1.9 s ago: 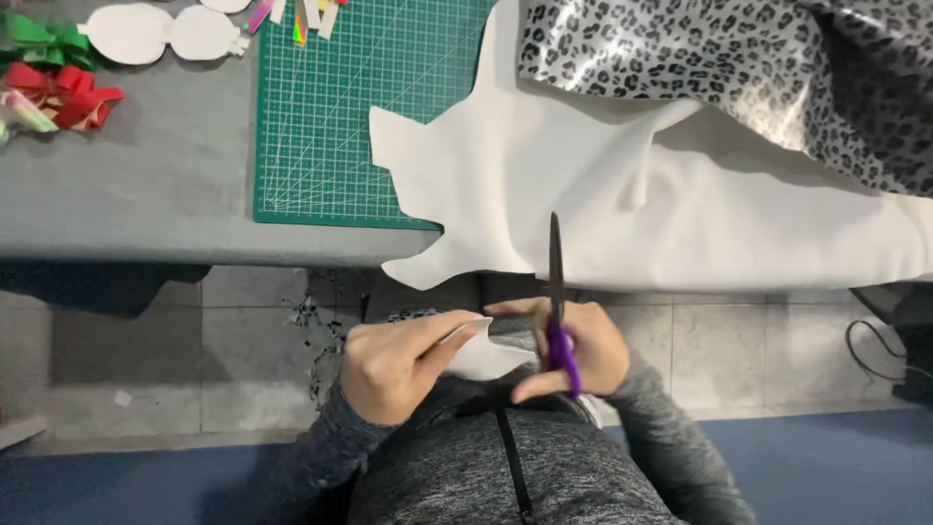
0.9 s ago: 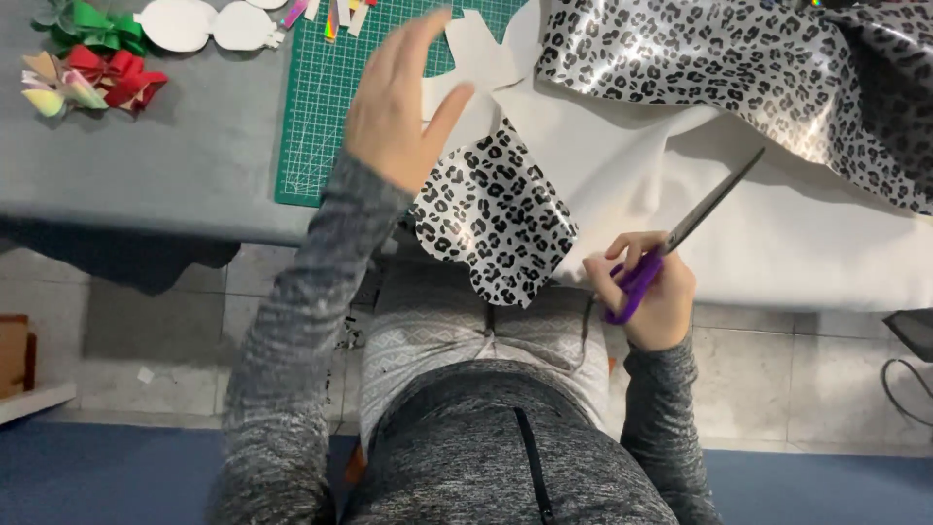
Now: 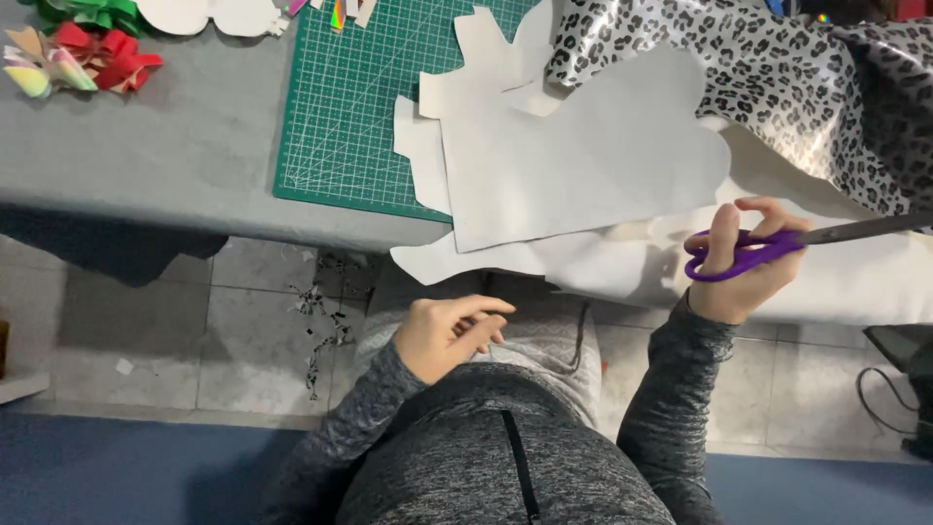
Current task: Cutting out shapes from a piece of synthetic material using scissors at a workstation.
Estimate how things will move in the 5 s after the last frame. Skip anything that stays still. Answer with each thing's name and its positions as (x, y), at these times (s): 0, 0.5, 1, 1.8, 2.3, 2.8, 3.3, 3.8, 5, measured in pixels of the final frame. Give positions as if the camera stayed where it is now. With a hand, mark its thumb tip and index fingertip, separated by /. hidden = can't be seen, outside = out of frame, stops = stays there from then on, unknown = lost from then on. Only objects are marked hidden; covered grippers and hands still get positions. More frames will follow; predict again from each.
purple-handled scissors: (799, 239) (664, 256) (597, 296) (551, 323) (540, 314) stops
leopard-print piece with white backing: (561, 146) (561, 146) (558, 151) (552, 156) (554, 174) (557, 177) (554, 169) (545, 177) (545, 177)
left hand: (504, 327)/(512, 310) (442, 248)/(458, 221) (506, 204)/(501, 212) (523, 229)/(512, 203) (516, 256)/(503, 215) (520, 258)/(509, 213) (519, 262)/(509, 216) (517, 264)/(500, 223) (515, 270)/(505, 221)
right hand: (727, 205)/(761, 219) (597, 259)/(631, 264) (541, 320)/(568, 310) (531, 382)/(529, 359) (517, 374)/(517, 349) (518, 374)/(516, 351) (522, 380)/(515, 354) (504, 376)/(511, 346) (519, 377)/(527, 360)

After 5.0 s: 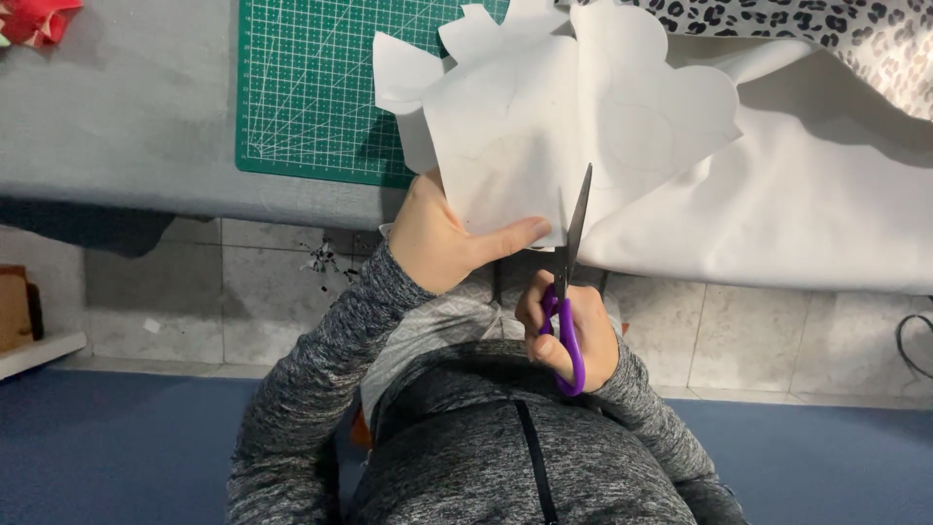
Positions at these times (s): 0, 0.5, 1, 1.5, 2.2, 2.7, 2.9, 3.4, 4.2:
purple-handled scissors: (563, 283) (567, 277) (569, 274) (575, 279) (578, 271) (578, 268) (578, 268) (574, 264) (554, 272)
leopard-print piece with white backing: (571, 124) (576, 134) (573, 140) (573, 144) (579, 150) (580, 151) (580, 151) (573, 150) (552, 143)
left hand: (536, 232)/(525, 176) (538, 239)/(526, 178) (534, 243)/(523, 187) (532, 243)/(521, 190) (535, 244)/(520, 187) (538, 251)/(518, 199) (535, 250)/(516, 198) (535, 244)/(512, 182) (522, 227)/(500, 182)
right hand: (539, 347)/(545, 328) (548, 350)/(551, 315) (562, 355)/(575, 327) (570, 357)/(594, 328) (580, 352)/(607, 314) (584, 346)/(607, 307) (580, 346)/(608, 307) (575, 342)/(602, 311) (531, 336)/(541, 311)

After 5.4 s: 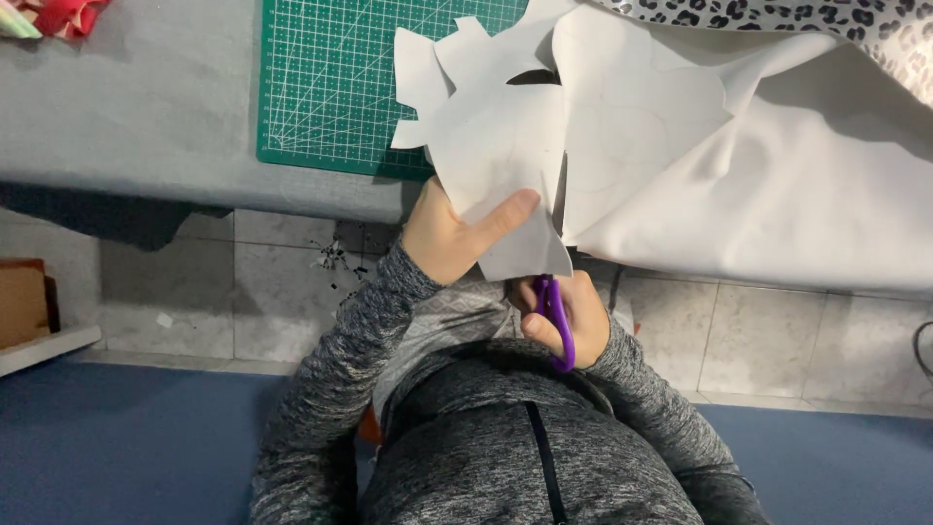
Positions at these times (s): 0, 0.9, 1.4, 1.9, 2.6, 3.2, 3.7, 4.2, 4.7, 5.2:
purple-handled scissors: (551, 280) (562, 271) (564, 271) (566, 267) (566, 261) (560, 264) (562, 259) (561, 263) (565, 265) (566, 258)
leopard-print piece with white backing: (551, 139) (555, 149) (554, 151) (552, 153) (547, 160) (540, 161) (540, 164) (532, 168) stops
left hand: (531, 205)/(523, 180) (535, 222)/(533, 189) (534, 222)/(531, 196) (532, 225)/(529, 204) (526, 230)/(520, 184) (523, 224)/(515, 172) (525, 219)/(517, 172) (518, 221)/(515, 177) (517, 221)/(515, 179) (521, 230)/(515, 190)
right hand: (523, 324)/(543, 314) (530, 332)/(513, 293) (533, 332)/(522, 302) (542, 330)/(530, 306) (550, 329)/(515, 282) (542, 336)/(551, 325) (551, 334)/(534, 296) (551, 341)/(544, 239) (551, 341)/(547, 288) (545, 332)/(542, 272)

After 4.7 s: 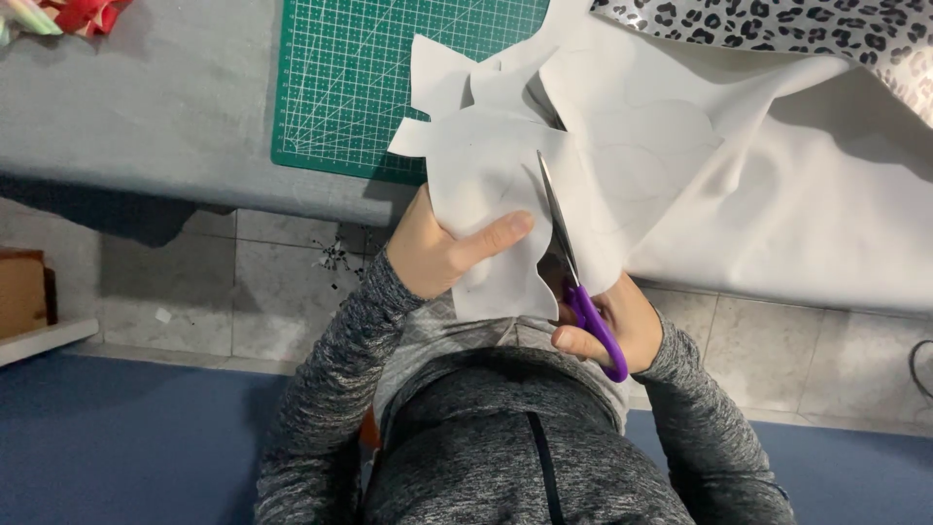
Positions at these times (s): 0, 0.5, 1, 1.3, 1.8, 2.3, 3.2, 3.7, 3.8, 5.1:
purple-handled scissors: (571, 268) (573, 261) (579, 296) (566, 262) (560, 251) (561, 250) (771, 41) (875, 128) (925, 165) (566, 242)
leopard-print piece with white backing: (539, 172) (542, 167) (540, 160) (533, 174) (518, 168) (517, 160) (540, 94) (593, 62) (635, 71) (545, 89)
left hand: (524, 223)/(523, 181) (528, 232)/(523, 192) (514, 228)/(490, 154) (519, 247)/(497, 170) (514, 247)/(495, 161) (507, 240)/(485, 119) (462, 125)/(494, 39) (546, 125)/(525, 98) (569, 120)/(541, 83) (547, 134)/(546, 142)
right hand: (556, 344)/(552, 290) (549, 334)/(547, 275) (577, 374)/(577, 345) (565, 345)/(562, 311) (556, 336)/(565, 301) (554, 334)/(566, 308) (629, 96)/(689, 98) (707, 109)/(766, 132) (760, 122)/(826, 145) (557, 323)/(547, 290)

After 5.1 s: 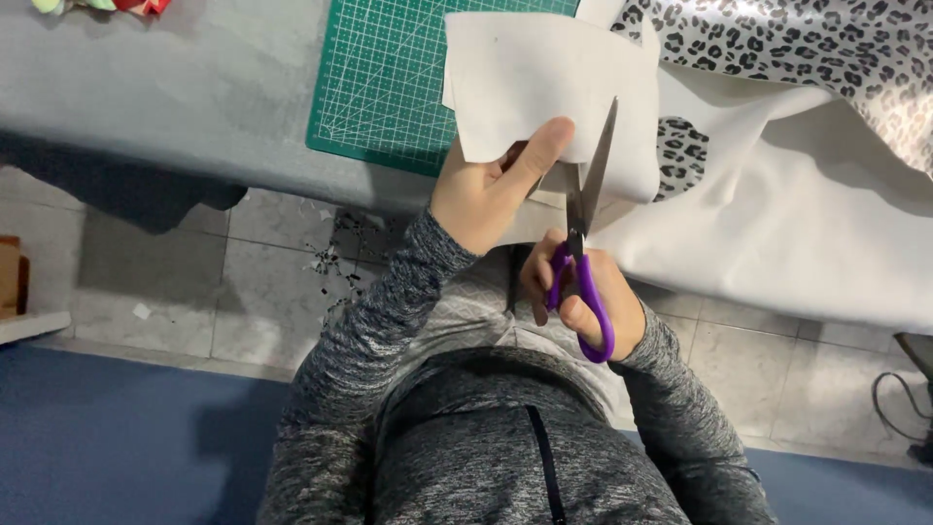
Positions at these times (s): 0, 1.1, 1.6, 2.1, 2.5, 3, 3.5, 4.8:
leopard-print piece with white backing: (561, 99) (574, 125) (567, 129) (564, 138) (566, 139) (564, 139) (562, 141) (563, 164)
left hand: (563, 138)/(558, 149) (576, 167)/(573, 156) (570, 167)/(569, 161) (559, 175)/(556, 170) (560, 174)/(556, 170) (560, 174)/(555, 173) (558, 183)/(553, 170) (553, 199)/(551, 188)
right hand: (569, 312)/(553, 288) (574, 316)/(577, 292) (566, 320)/(587, 298) (566, 320)/(585, 277) (571, 320)/(598, 285) (564, 316)/(599, 287) (542, 316)/(564, 289) (537, 310)/(526, 282)

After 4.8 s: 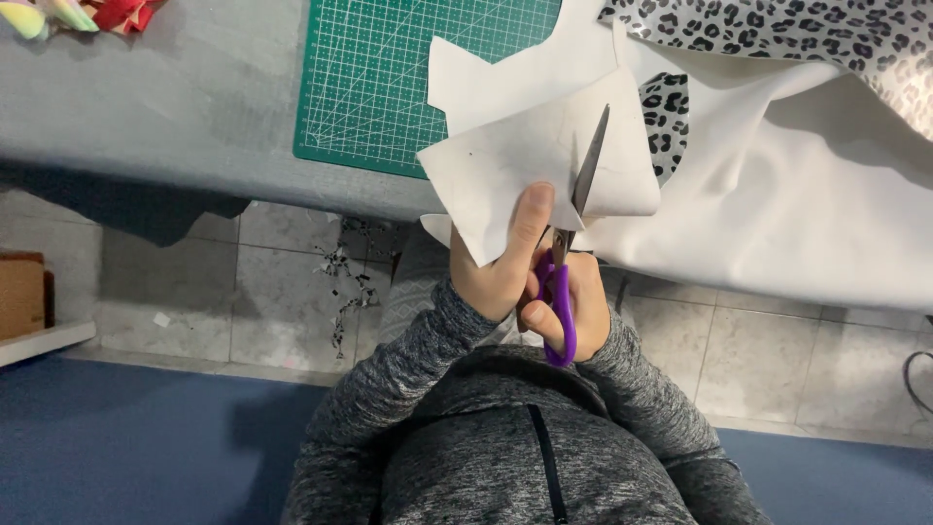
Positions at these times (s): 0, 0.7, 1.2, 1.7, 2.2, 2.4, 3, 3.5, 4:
purple-handled scissors: (564, 244) (568, 237) (562, 240) (609, 273) (619, 215) (614, 215) (621, 223) (628, 216) (635, 216)
leopard-print piece with white backing: (554, 160) (556, 160) (554, 160) (552, 94) (589, 124) (586, 126) (591, 135) (598, 144) (598, 143)
left hand: (544, 197)/(543, 185) (545, 200)/(547, 193) (538, 172)/(546, 164) (556, 112)/(559, 72) (602, 150)/(604, 142) (601, 153)/(600, 152) (602, 157)/(606, 154) (602, 167)/(613, 158) (605, 168)/(604, 171)
right hand: (530, 311)/(522, 280) (531, 308)/(539, 286) (532, 316)/(536, 285) (614, 374)/(599, 338) (594, 313)/(593, 277) (590, 312)/(590, 278) (585, 313)/(607, 285) (599, 318)/(609, 268) (596, 313)/(629, 278)

